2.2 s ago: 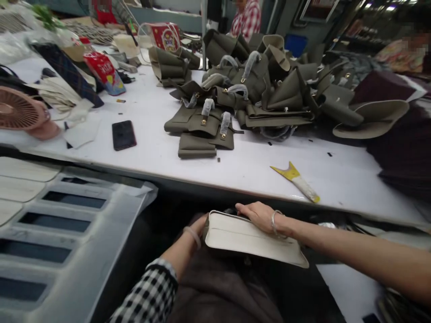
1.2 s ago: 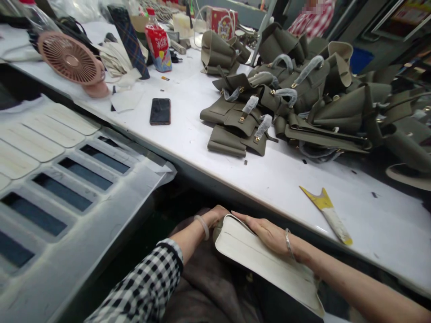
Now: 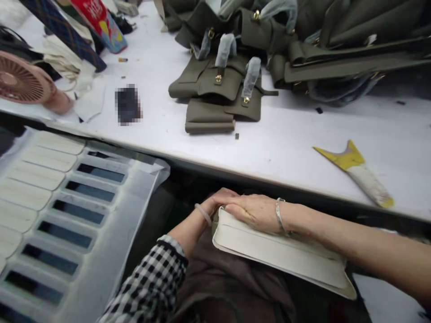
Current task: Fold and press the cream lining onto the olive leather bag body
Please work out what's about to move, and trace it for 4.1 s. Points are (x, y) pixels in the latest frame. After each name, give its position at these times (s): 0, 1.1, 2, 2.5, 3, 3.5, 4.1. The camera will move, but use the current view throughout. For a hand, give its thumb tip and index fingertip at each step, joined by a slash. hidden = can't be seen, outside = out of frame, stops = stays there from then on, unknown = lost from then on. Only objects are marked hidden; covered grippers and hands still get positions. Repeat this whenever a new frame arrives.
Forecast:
olive leather bag with cream panel: (279, 251) (275, 242) (276, 244) (278, 244) (274, 244) (265, 246) (286, 247)
left hand: (243, 195)/(240, 197) (263, 215)/(261, 216) (349, 288)/(338, 286) (345, 280)/(333, 277) (339, 279)/(331, 272) (325, 284)/(319, 284) (280, 264)/(277, 271)
right hand: (227, 207)/(214, 199) (295, 227)/(280, 211) unknown

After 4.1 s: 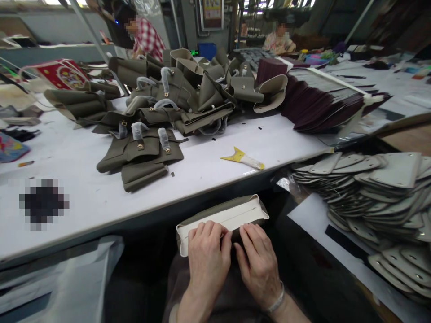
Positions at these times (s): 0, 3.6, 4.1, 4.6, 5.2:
yellow forked scraper tool: (244, 159) (244, 159) (244, 159) (299, 191) (274, 240)
left hand: (225, 233)/(226, 239) (277, 201)/(270, 218) (258, 214)/(267, 213) (261, 215)/(275, 215) (266, 214)/(276, 207)

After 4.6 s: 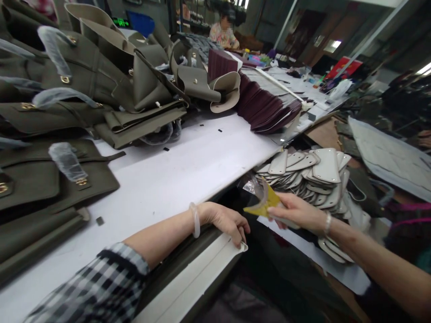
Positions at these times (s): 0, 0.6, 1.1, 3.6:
olive leather bag with cream panel: (195, 276) (203, 270) (204, 266) (192, 287)
yellow forked scraper tool: (271, 205) (257, 269) (255, 264) (282, 306)
left hand: (240, 253)/(252, 237) (245, 250)/(251, 226) (244, 248)/(250, 220) (245, 263)/(239, 203)
right hand: (263, 209)/(261, 210) (250, 251)/(249, 263) (247, 247)/(246, 260) (268, 303)/(254, 304)

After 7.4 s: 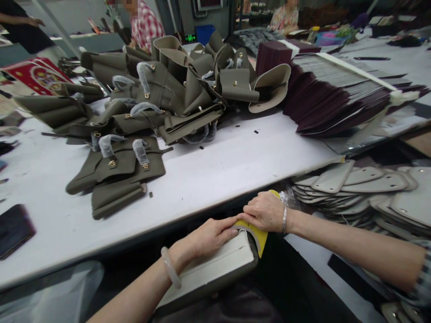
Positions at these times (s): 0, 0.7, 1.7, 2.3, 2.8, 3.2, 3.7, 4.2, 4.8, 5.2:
olive leather bag with cream panel: (210, 271) (211, 272) (205, 279) (209, 270) (210, 266) (193, 276) (214, 261) (201, 268) (182, 277) (180, 279)
yellow forked scraper tool: (260, 228) (261, 231) (258, 257) (270, 236) (249, 221) (241, 225) (175, 255) (154, 260) (147, 262) (150, 261)
left hand: (238, 232)/(245, 220) (239, 233)/(246, 224) (240, 235)/(249, 236) (235, 236)/(244, 232) (236, 232)/(244, 235) (162, 235)/(174, 221) (168, 249)/(183, 251) unknown
right hand: (239, 216)/(253, 217) (239, 218)/(253, 221) (245, 231)/(256, 240) (277, 216)/(253, 225) (238, 224)/(236, 218) (233, 232)/(237, 216) (156, 250)/(177, 244) (128, 265)/(153, 250) (117, 282)/(143, 257) (121, 286)/(145, 258)

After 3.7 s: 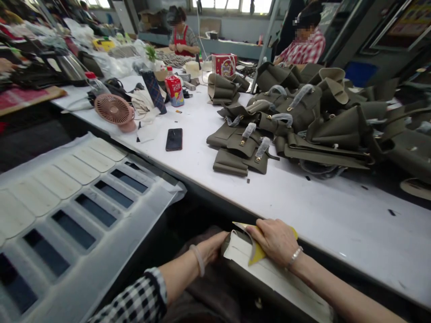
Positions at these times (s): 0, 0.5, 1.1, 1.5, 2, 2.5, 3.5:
olive leather bag with cream panel: (275, 282) (270, 276) (263, 267) (262, 267) (260, 265) (265, 268) (265, 265)
yellow forked scraper tool: (259, 244) (243, 232) (241, 229) (244, 230) (245, 232) (249, 240) (239, 214)
right hand: (249, 226)/(260, 236) (228, 217)/(240, 222) (221, 221)/(235, 221) (224, 226)/(236, 223) (225, 228)/(237, 224) (230, 233)/(241, 232) (229, 228)/(229, 219)

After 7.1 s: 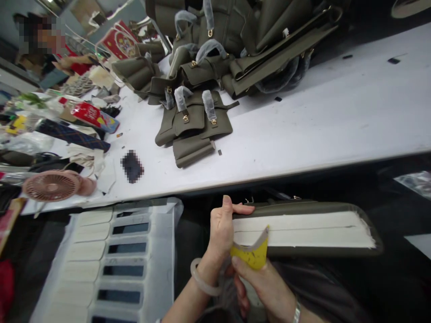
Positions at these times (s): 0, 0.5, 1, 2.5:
olive leather bag with cream panel: (303, 230) (319, 234) (299, 238) (295, 228)
yellow forked scraper tool: (252, 264) (260, 279) (331, 138) (320, 138)
left hand: (225, 197)/(251, 212) (280, 213)/(262, 178) (230, 255)/(221, 223) (226, 239)/(224, 217)
right hand: (232, 256)/(227, 274) (244, 279)/(242, 302) (318, 148)/(325, 131) (356, 209)/(333, 198)

